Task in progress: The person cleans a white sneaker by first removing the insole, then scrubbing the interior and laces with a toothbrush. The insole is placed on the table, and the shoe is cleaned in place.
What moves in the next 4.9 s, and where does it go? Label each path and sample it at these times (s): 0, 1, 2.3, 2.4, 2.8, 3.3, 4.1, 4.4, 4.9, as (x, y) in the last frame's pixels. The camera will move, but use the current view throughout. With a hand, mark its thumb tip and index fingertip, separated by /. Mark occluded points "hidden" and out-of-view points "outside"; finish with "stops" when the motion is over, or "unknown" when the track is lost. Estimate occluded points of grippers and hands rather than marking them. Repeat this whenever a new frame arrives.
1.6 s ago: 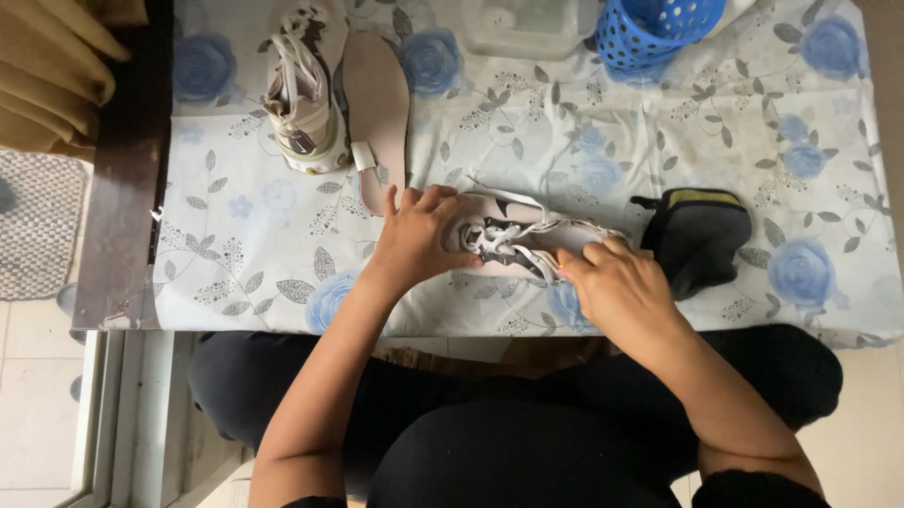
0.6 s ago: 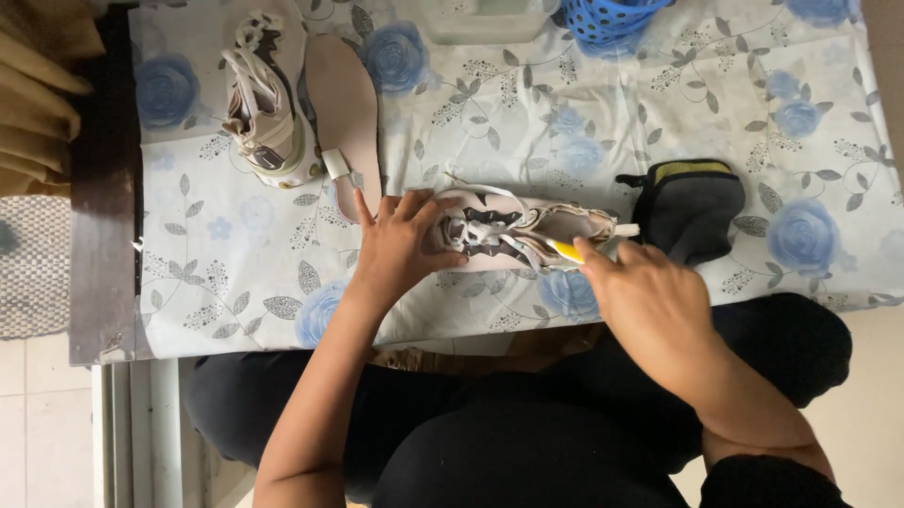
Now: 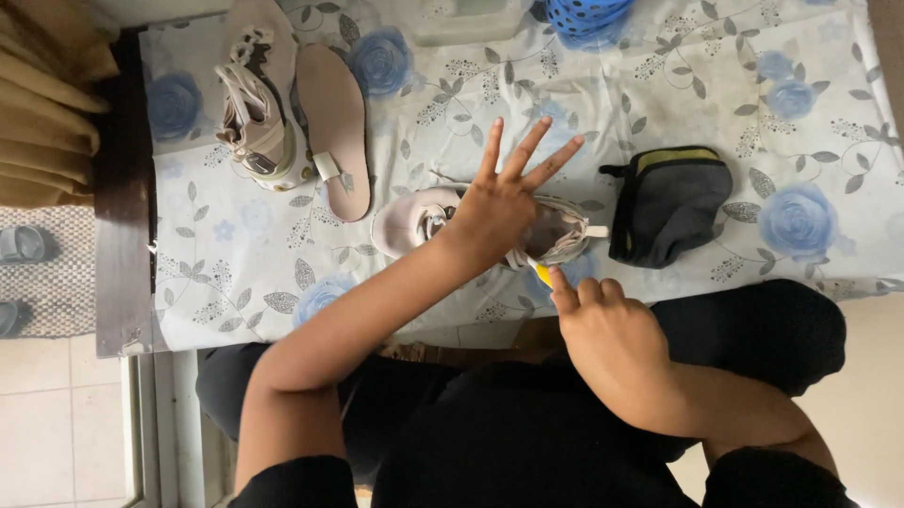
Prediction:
yellow and white toothbrush: (542, 274) (536, 295) (542, 272) (527, 257) (515, 238) (490, 209) (511, 222) (496, 224) (497, 213)
white and pink laced sneaker: (487, 226) (490, 232) (481, 236) (483, 234) (482, 226) (466, 221) (477, 220) (467, 225) (472, 225)
left hand: (515, 199)/(503, 223) (496, 206)/(476, 219) (491, 241)/(477, 238) (492, 248)/(476, 235) (456, 237)/(447, 224) (436, 269)/(408, 175) (450, 262)/(416, 184) (457, 264)/(421, 187) (456, 264)/(423, 192)
right hand: (585, 308)/(553, 274) (580, 336)/(546, 301) (568, 296)/(549, 281) (547, 276)/(540, 268) (535, 258)/(534, 249) (515, 220)/(512, 214) (523, 238)/(514, 231) (525, 233)/(511, 228) (520, 226)/(508, 221)

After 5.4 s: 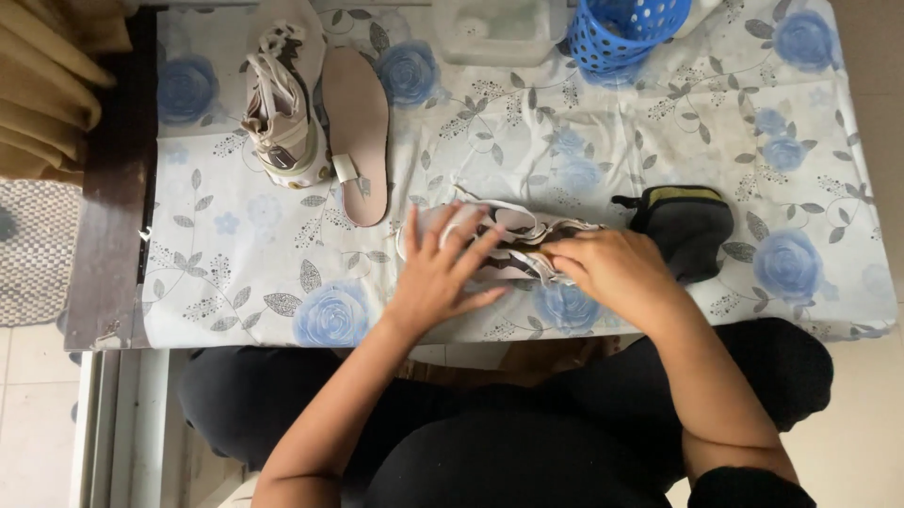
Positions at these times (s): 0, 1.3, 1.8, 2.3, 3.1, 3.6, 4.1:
yellow and white toothbrush: (542, 253) (542, 261) (519, 257) (553, 233) (542, 258) (570, 252) (518, 255)
left hand: (511, 287)/(507, 222) (498, 277)/(507, 281) (504, 279)/(505, 283) (504, 279)/(505, 281) (507, 281)/(504, 287) (504, 279)/(502, 287) (508, 290)/(511, 282)
right hand: (555, 260)/(547, 254) (557, 274)/(563, 273) (533, 265)/(529, 262) (563, 244)/(557, 239) (556, 266)/(552, 268) (596, 268)/(603, 275) (529, 262)/(525, 259)

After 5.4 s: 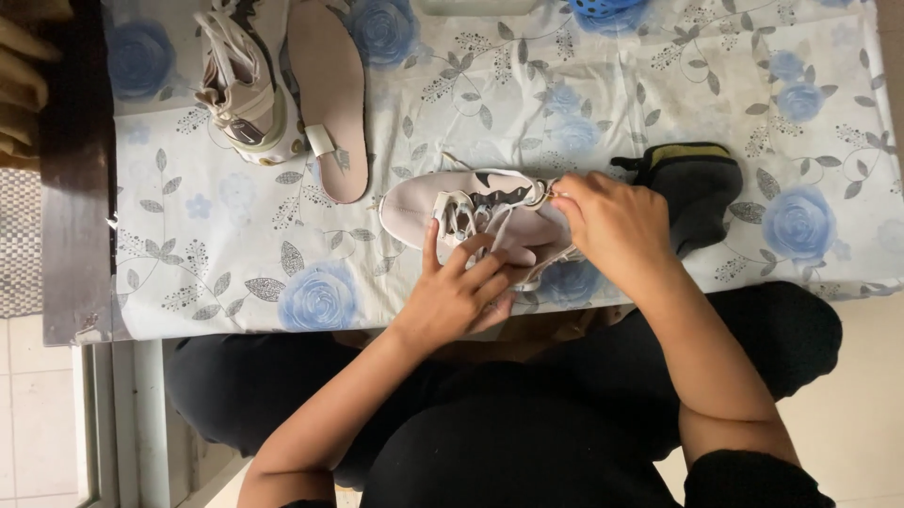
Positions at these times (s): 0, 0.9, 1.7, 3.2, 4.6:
yellow and white toothbrush: (551, 196) (568, 259) (514, 235) (572, 230) (557, 271)
left hand: (516, 290)/(511, 275) (498, 268)/(496, 274) (499, 267)/(496, 268) (499, 257)/(485, 272) (476, 258)/(508, 230)
right hand: (556, 202)/(570, 200) (596, 282)/(597, 288) (531, 255)/(523, 246) (604, 253)/(594, 252) (588, 298)/(569, 273)

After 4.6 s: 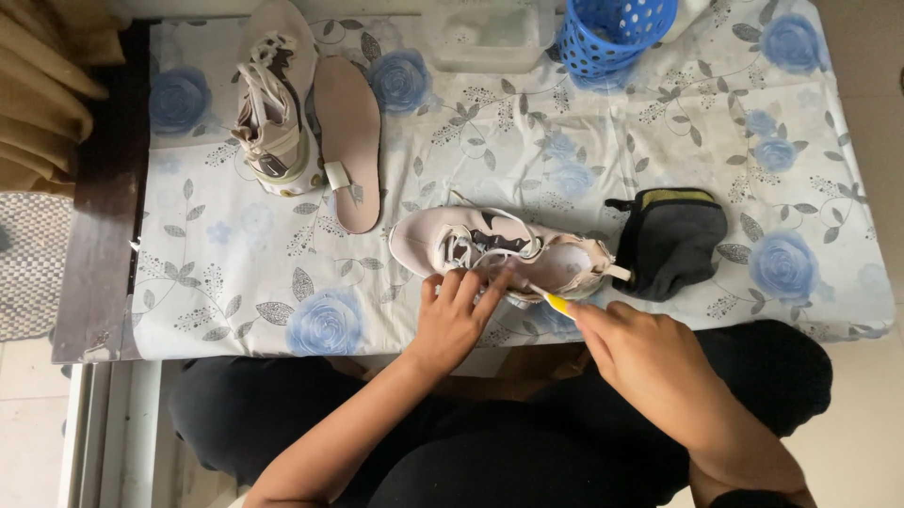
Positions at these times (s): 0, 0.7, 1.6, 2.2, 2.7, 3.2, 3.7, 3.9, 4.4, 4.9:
yellow and white toothbrush: (557, 302) (546, 311) (550, 273) (589, 277) (654, 272) (599, 307) (598, 264) (606, 260) (582, 217) (620, 190)
white and pink laced sneaker: (500, 253) (497, 254) (497, 255) (508, 256) (511, 257) (524, 258) (517, 247) (518, 244) (509, 218) (505, 220)
left hand: (480, 289)/(511, 263) (490, 295)/(495, 298) (497, 288)/(493, 296) (515, 302)/(518, 275) (535, 253)/(537, 254) (532, 217)/(515, 220) (554, 195)/(539, 201) (506, 192)/(502, 171) (460, 256)/(428, 231) (526, 182)/(538, 154)
right hand: (586, 328)/(568, 304) (570, 337)/(562, 319) (572, 298)/(567, 294) (614, 295)/(600, 280) (681, 290)/(669, 269) (622, 332)/(609, 309) (616, 293)/(609, 268) (628, 286)/(619, 269) (596, 245)/(600, 227) (639, 215)/(637, 202)

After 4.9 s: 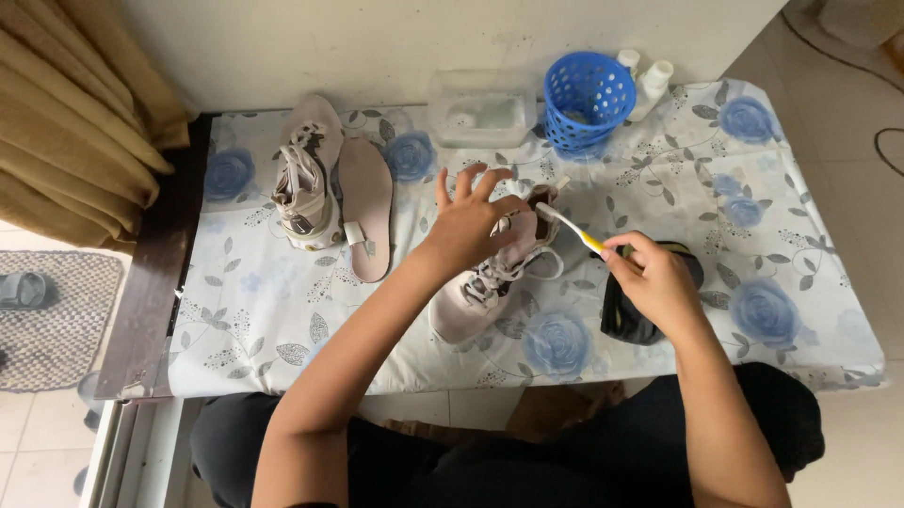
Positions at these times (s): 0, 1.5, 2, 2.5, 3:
yellow and white toothbrush: (590, 241) (531, 223) (555, 216) (561, 227) (552, 238)
left hand: (510, 236)/(518, 213) (507, 235)/(498, 230) (509, 275)/(508, 279) (503, 306)/(474, 270) (488, 293)/(470, 272)
right hand: (608, 262)/(606, 252) (517, 268)/(520, 245) (528, 254)/(536, 253) (530, 263)/(536, 262) (515, 270)/(524, 267)

